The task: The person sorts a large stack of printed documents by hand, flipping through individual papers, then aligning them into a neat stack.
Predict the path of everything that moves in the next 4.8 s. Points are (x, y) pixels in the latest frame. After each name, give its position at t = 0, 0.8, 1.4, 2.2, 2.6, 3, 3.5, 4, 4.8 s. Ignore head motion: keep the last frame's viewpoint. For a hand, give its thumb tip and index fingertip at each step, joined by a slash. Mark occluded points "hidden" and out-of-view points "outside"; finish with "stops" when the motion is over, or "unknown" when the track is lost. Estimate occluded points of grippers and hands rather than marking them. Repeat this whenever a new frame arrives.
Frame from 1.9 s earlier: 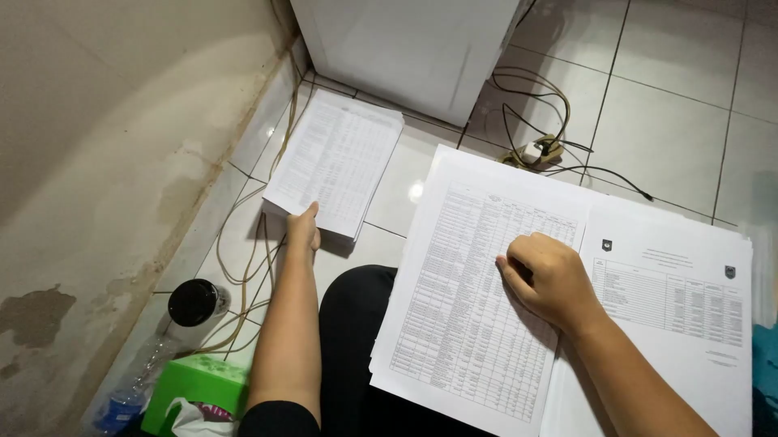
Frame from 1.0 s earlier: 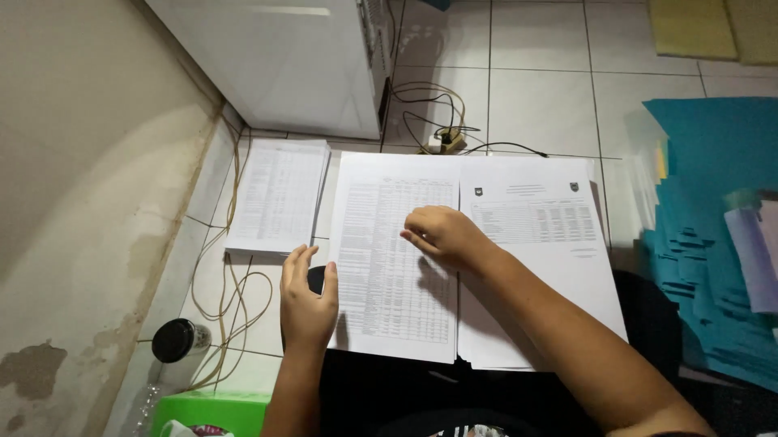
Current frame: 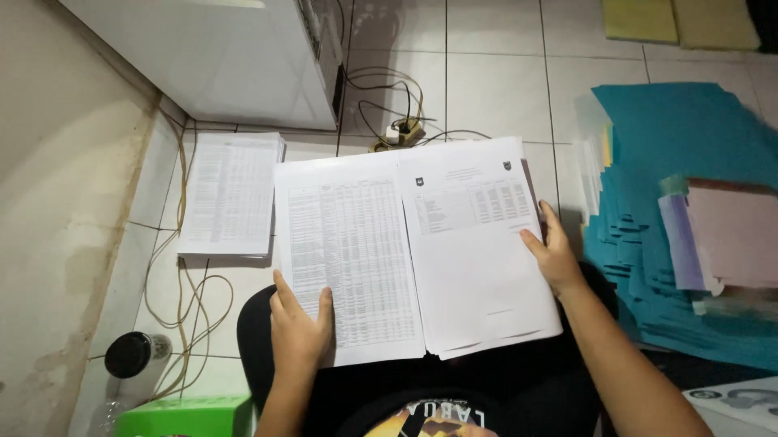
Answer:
bunch of sheets with two-logo cover page: (477, 246) (476, 250) (475, 247) (475, 251) (361, 239) (349, 264) (345, 258) (559, 187) (473, 250)
stack of printed table sheets: (479, 252) (443, 280) stops
left hand: (326, 293)/(272, 273) (461, 348)/(455, 314) (450, 358)/(455, 324) (342, 354)/(312, 312) (327, 375)/(321, 361) (311, 370)/(314, 378) (311, 360)/(314, 353) (467, 363)/(455, 324) (430, 351)/(434, 344)
right hand: (524, 230)/(542, 202) (500, 330)/(499, 310) (479, 359)/(472, 324) (523, 343)/(481, 310) (349, 350)/(331, 328) (352, 364)/(332, 337) (358, 357)/(334, 330) (594, 321)/(605, 309) (528, 349)/(473, 313)

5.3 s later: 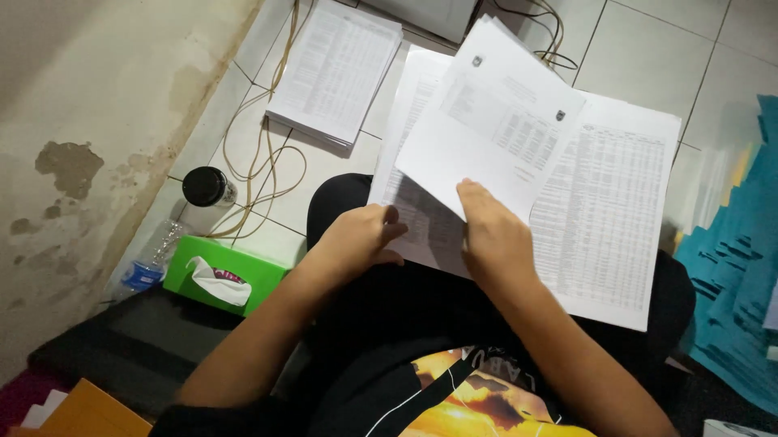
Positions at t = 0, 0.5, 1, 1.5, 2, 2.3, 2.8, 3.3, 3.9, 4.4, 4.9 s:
bunch of sheets with two-logo cover page: (492, 131) (471, 154) (651, 189) (610, 207) (605, 164) (463, 148) (467, 149) (670, 172) (613, 193) (611, 197) (605, 181)
left hand: (399, 260)/(403, 229) (412, 229)/(424, 225) (538, 311)/(535, 284) (530, 295)/(525, 295) (404, 236)/(409, 210) (400, 258)/(385, 244) (423, 212)/(439, 201) (537, 302)/(539, 277) (538, 305)/(545, 278) (547, 288)/(534, 275) (451, 229)/(445, 179)
right hand: (474, 212)/(460, 186) (453, 234)/(427, 205) (657, 347)/(684, 245) (589, 312)/(572, 263) (628, 236)/(623, 241) (451, 229)/(436, 204) (481, 221)/(463, 211) (659, 274)/(642, 238) (590, 286)/(582, 254) (579, 298)/(575, 259) (625, 271)/(609, 272)

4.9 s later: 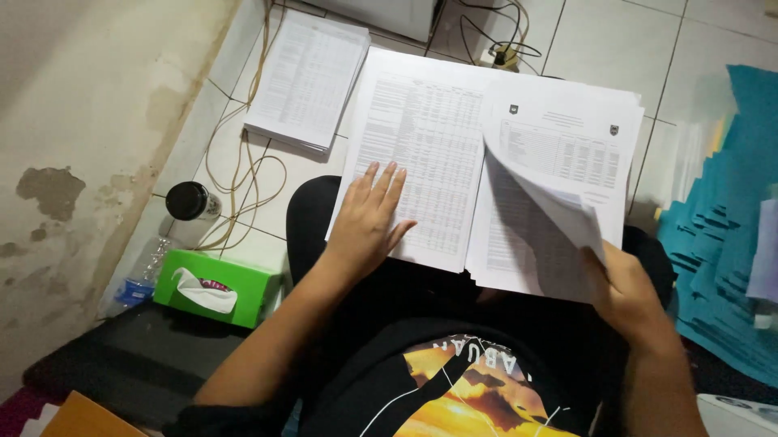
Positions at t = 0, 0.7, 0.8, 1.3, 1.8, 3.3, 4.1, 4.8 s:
bunch of sheets with two-logo cover page: (559, 164) (413, 159) (416, 153) (597, 160) (565, 177) (422, 155) (587, 155) (559, 173)
left hand: (415, 222)/(403, 174) (382, 251)/(378, 255) (388, 230)/(398, 220) (503, 299)/(494, 273) (499, 286)/(495, 277) (368, 245)/(365, 248) (505, 287)/(497, 269) (497, 260)/(500, 247)
right hand: (583, 250)/(574, 252) (387, 263)/(392, 225) (423, 241)/(400, 213) (625, 252)/(610, 221) (567, 265)/(544, 237) (403, 243)/(400, 211) (582, 252)/(569, 227) (571, 267)/(544, 237)

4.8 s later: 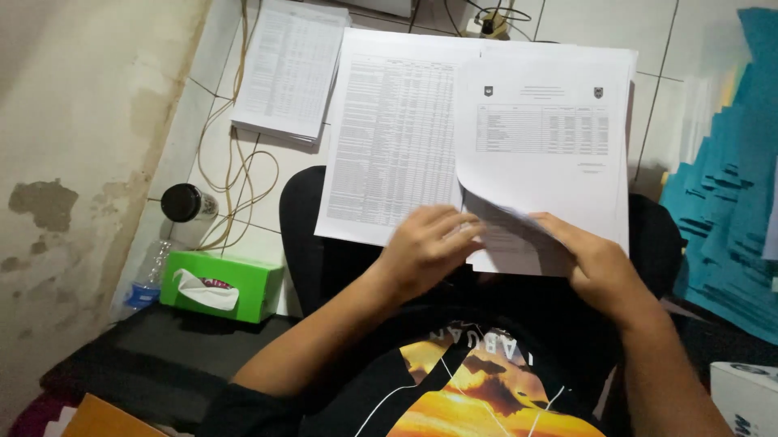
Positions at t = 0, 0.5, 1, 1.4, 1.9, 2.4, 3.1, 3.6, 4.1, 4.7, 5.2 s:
bunch of sheets with two-logo cover page: (543, 148) (432, 119) (400, 143) (496, 102) (568, 151) (550, 154) (405, 140) (440, 118) (565, 146) (544, 161) (536, 157)
left hand: (482, 244)/(484, 230) (369, 257)/(362, 209) (350, 240)/(346, 240) (418, 173)/(421, 155) (502, 270)/(494, 250) (510, 251)/(512, 242) (358, 238)/(345, 235) (404, 211)/(416, 207) (490, 269)/(489, 251) (505, 260)/(495, 262) (489, 250)/(488, 247)
right hand: (561, 246)/(532, 217) (439, 188)/(420, 160) (362, 248)/(379, 204) (531, 128)/(527, 142) (558, 239)/(534, 216) (541, 254)/(528, 229) (396, 222)/(379, 206) (478, 149)/(483, 167) (563, 237)/(538, 214) (532, 269)/(519, 230) (528, 259)/(516, 230)

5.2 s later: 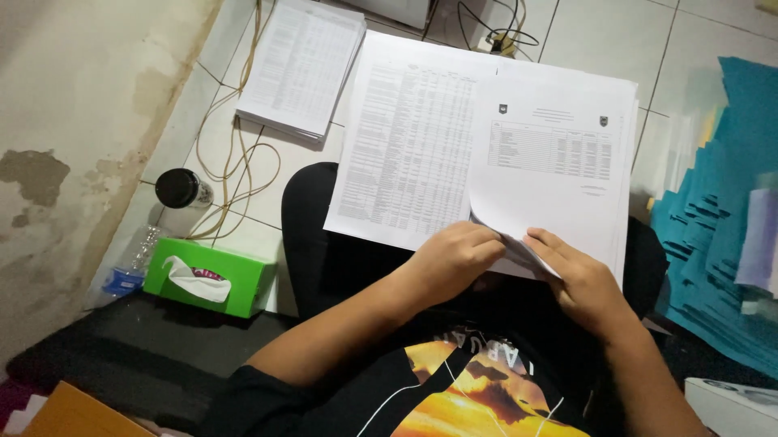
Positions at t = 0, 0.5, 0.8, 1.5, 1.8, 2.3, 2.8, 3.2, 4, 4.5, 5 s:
bunch of sheets with two-logo cover page: (550, 170) (433, 128) (415, 139) (421, 137) (716, 132) (568, 172) (559, 123) (434, 139) (699, 125) (568, 178) (555, 121)
left hand: (501, 255)/(499, 252) (381, 256)/(381, 216) (370, 248)/(353, 242) (390, 196)/(399, 180) (517, 262)/(498, 253) (490, 267)/(484, 264) (388, 227)/(386, 209) (381, 245)/(360, 231) (514, 286)/(511, 254) (508, 265)/(507, 269) (378, 215)/(378, 205)
right hand: (533, 268)/(523, 239) (429, 197)/(416, 174) (403, 221)/(392, 204) (446, 204)/(433, 201) (749, 229)/outside (532, 266)/(538, 233) (573, 205)/(557, 172) (406, 220)/(407, 205) (713, 204)/(722, 175) (547, 264)/(541, 235) (583, 210)/(573, 188)

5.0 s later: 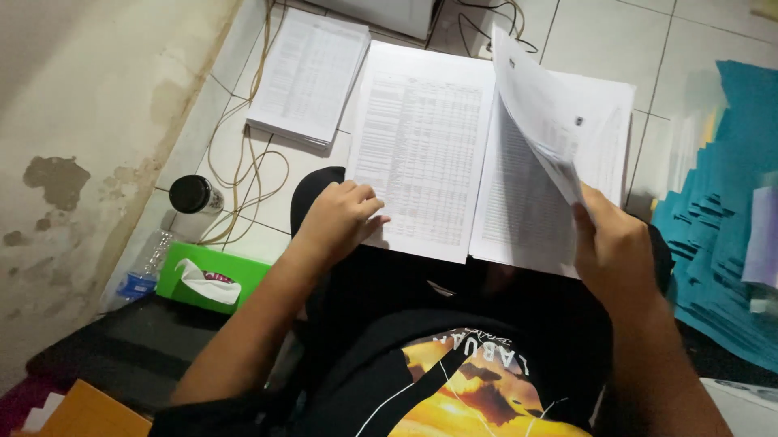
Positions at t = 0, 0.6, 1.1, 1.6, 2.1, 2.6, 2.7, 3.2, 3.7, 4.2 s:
bunch of sheets with two-logo cover page: (547, 121) (423, 146) (434, 136) (618, 132) (565, 172) (487, 97) (449, 110) (418, 145) (700, 118) (558, 163)
left hand: (380, 216)/(380, 206) (365, 235)/(349, 238) (396, 178)/(395, 143) (507, 268)/(514, 234) (501, 260)/(500, 261) (371, 247)/(373, 219) (371, 243)/(368, 223) (366, 218)/(362, 220) (510, 267)/(497, 243) (495, 263)/(487, 255)
right hand: (577, 205)/(567, 184) (408, 228)/(403, 209) (461, 187)/(460, 180) (594, 223)/(578, 200) (527, 270)/(534, 231) (509, 178)/(488, 150) (449, 182)/(431, 157) (391, 232)/(394, 203) (724, 202)/outside (556, 249)/(529, 220)

